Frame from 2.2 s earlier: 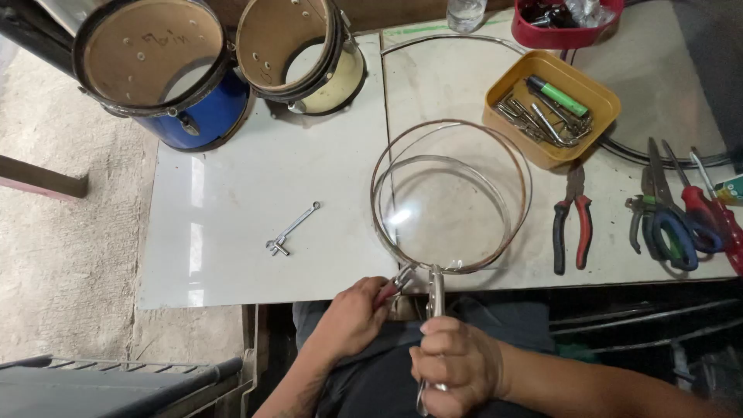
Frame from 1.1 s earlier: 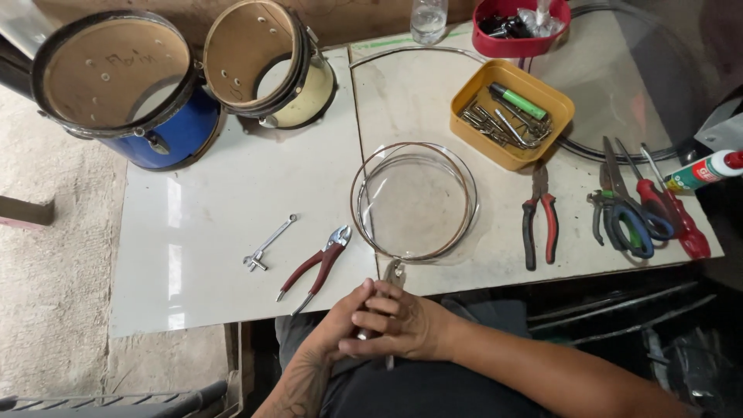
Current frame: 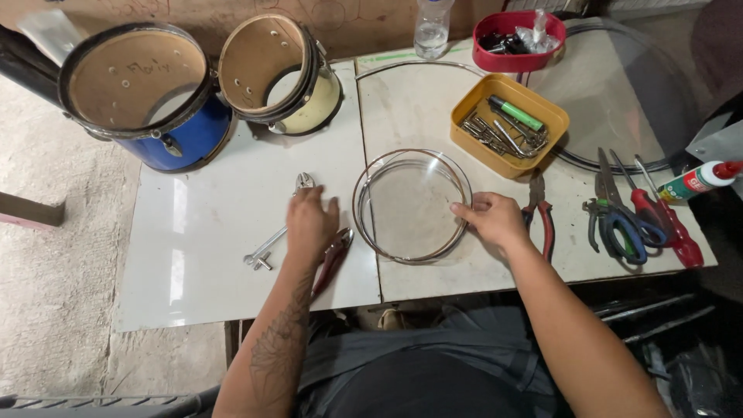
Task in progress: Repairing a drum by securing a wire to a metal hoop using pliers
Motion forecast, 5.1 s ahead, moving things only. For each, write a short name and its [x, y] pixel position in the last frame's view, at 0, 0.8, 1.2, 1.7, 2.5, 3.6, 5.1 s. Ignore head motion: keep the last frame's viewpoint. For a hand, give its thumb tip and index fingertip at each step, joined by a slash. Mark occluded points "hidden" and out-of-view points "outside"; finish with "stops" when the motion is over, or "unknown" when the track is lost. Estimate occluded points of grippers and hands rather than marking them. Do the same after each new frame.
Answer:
left hand: [336, 202]/[324, 190] [350, 209]/[349, 208] [345, 212]/[347, 214] [345, 213]/[346, 218] [359, 214]/[355, 212] [357, 218]/[352, 219] [355, 219]/[345, 213]

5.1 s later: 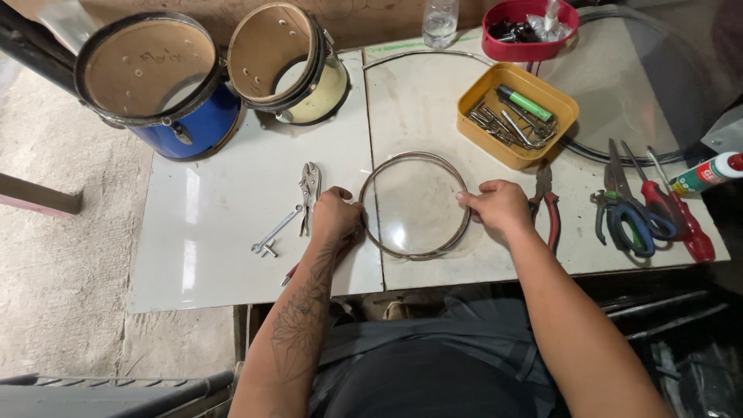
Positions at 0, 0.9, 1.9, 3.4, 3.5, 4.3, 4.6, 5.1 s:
metal hoop with wire ring and clear drumhead film: [416, 206] [417, 207] [415, 209] [421, 133] [422, 128] [449, 107] [440, 102] [457, 107]
left hand: [359, 209]/[350, 203] [359, 209]/[351, 204] [353, 209]/[352, 210] [393, 211]/[394, 211] [395, 209]/[397, 208] [414, 209]/[414, 203] [406, 202]/[408, 199] [418, 209]/[420, 205]
right hand: [459, 197]/[478, 189] [458, 216]/[470, 200] [457, 215]/[466, 207] [478, 187]/[492, 163] [504, 185]/[491, 158] [440, 201]/[439, 205] [421, 224]/[432, 204] [436, 213]/[440, 212]

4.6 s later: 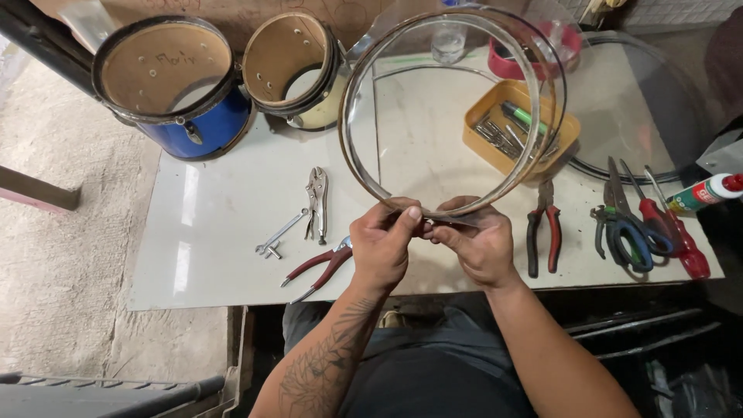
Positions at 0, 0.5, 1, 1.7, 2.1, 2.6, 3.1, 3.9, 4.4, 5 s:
metal hoop with wire ring and clear drumhead film: [453, 114] [470, 119] [466, 125] [479, 138] [464, 140] [491, 129] [480, 118] [498, 127] [476, 136] [469, 142]
silver locking pliers: [317, 203] [317, 203] [317, 203] [317, 203] [317, 195] [333, 192] [384, 276] [433, 318] [427, 254] [428, 254]
left hand: [417, 208]/[418, 206] [428, 216]/[429, 212] [420, 214]/[417, 217] [319, 273]/[299, 253] [336, 230]/[317, 217] [337, 224]/[336, 225] [375, 316]/[394, 260] [420, 348]/[452, 308] [421, 282]/[434, 248] [425, 280]/[430, 249]
right hand: [430, 230]/[441, 212] [445, 220]/[449, 220] [444, 220]/[447, 218] [459, 218]/[463, 216] [450, 218]/[453, 217] [470, 213]/[473, 214] [461, 211]/[462, 209] [474, 218]/[476, 216] [457, 222]/[458, 223] [450, 224]/[451, 226]

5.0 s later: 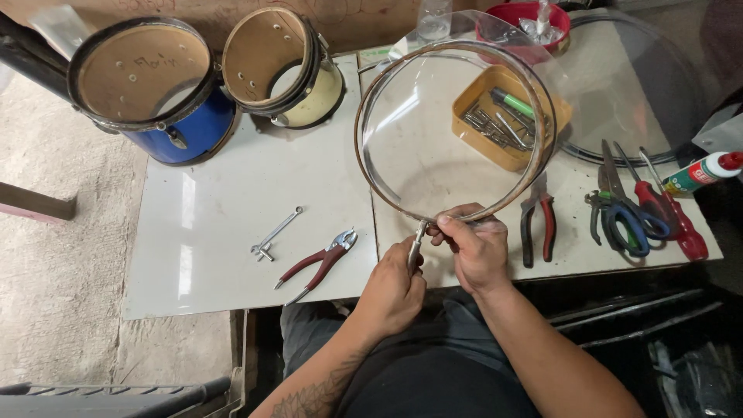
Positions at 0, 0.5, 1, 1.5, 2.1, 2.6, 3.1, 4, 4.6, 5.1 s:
metal hoop with wire ring and clear drumhead film: [455, 132] [440, 137] [435, 141] [433, 143] [431, 148] [431, 153] [418, 150] [425, 130] [434, 120] [442, 109]
dark red-handled pliers: [323, 261] [323, 261] [323, 261] [323, 261] [323, 261] [323, 261] [323, 261] [323, 261] [326, 259] [378, 254]
silver locking pliers: [414, 251] [402, 249] [403, 251] [401, 250] [400, 250] [399, 247] [390, 244] [416, 250] [431, 272] [434, 274]
left hand: [416, 275]/[420, 243] [408, 272]/[412, 247] [405, 276]/[414, 258] [402, 275]/[410, 260] [414, 265]/[407, 257] [411, 260]/[402, 259] [399, 253]/[392, 252] [439, 251]/[419, 252] [319, 289]/[306, 265] [380, 276]/[392, 257]
right hand: [439, 217]/[441, 219] [429, 220]/[431, 222] [425, 222]/[427, 225] [422, 223]/[425, 224] [420, 227]/[425, 228] [417, 230]/[421, 229] [425, 256]/[424, 231] [406, 310]/[417, 286] [414, 315]/[425, 291] [416, 327]/[420, 296]

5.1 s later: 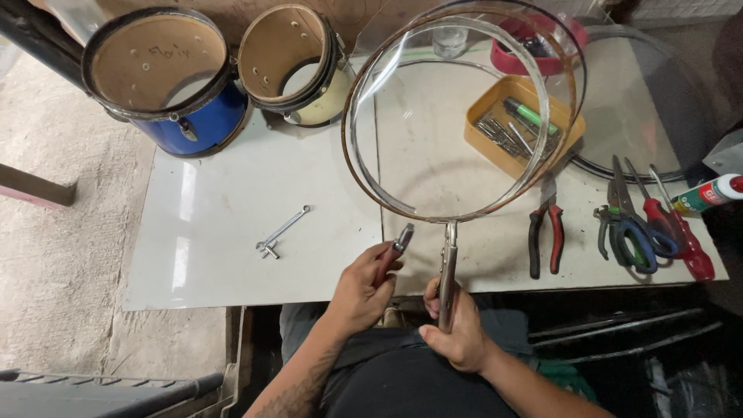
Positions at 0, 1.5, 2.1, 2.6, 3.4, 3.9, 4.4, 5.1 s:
metal hoop with wire ring and clear drumhead film: [461, 114] [490, 118] [473, 116] [477, 118] [430, 127] [420, 133] [425, 138] [424, 137]
dark red-handled pliers: [390, 255] [433, 259] [416, 256] [417, 256] [406, 243] [400, 246] [405, 247] [411, 249]
silver locking pliers: [447, 279] [455, 280] [455, 287] [455, 289] [449, 296] [443, 307] stops
left hand: [389, 278]/[401, 259] [419, 297]/[440, 270] [406, 285]/[424, 261] [404, 283]/[426, 262] [395, 254]/[400, 214] [388, 248]/[399, 252] [402, 253]/[396, 216] [402, 252]/[411, 233]
right hand: [423, 331]/[428, 300] [417, 320]/[428, 298] [425, 340]/[434, 315] [423, 344]/[434, 317] [433, 366]/[429, 334] [433, 376]/[423, 345] [425, 368]/[420, 342] [419, 371]/[419, 344]

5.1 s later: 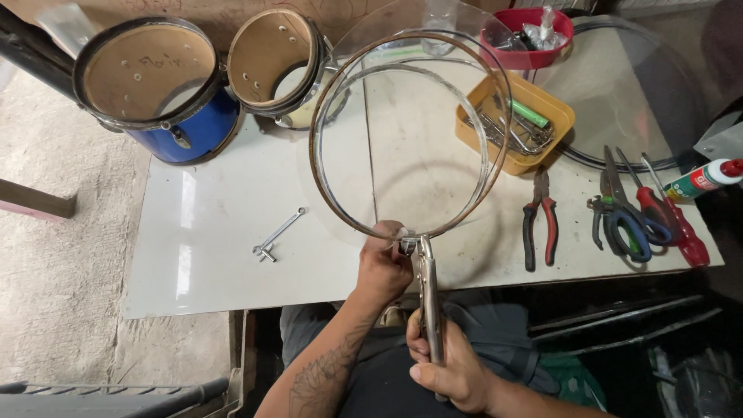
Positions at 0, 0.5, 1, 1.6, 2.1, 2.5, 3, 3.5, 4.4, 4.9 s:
metal hoop with wire ring and clear drumhead film: [409, 136] [396, 137] [403, 141] [400, 141] [416, 154] [421, 177] [410, 177] [399, 183] stops
dark red-handled pliers: [403, 247] [400, 251] [398, 252] [394, 251] [394, 245] [363, 256] [358, 253] [346, 259] stops
silver locking pliers: [430, 304] [429, 309] [430, 304] [431, 309] [439, 282] [436, 275] [422, 274] [384, 274] [304, 219] [303, 223]
left hand: [394, 251]/[403, 232] [392, 249]/[395, 236] [401, 253]/[386, 216] [387, 258]/[396, 242] [382, 267]/[382, 232] [352, 271]/[351, 244] [380, 264]/[372, 256] [391, 291]/[406, 288] [274, 237]/[272, 217] [268, 243]/[257, 243]
right hand: [412, 369]/[412, 342] [413, 373]/[410, 342] [412, 364]/[410, 338] [413, 373]/[412, 342] [424, 327]/[420, 315] [422, 308]/[423, 307] [407, 309]/[411, 301] [412, 313]/[413, 282] [449, 217]/[449, 223] [454, 250]/[454, 248]

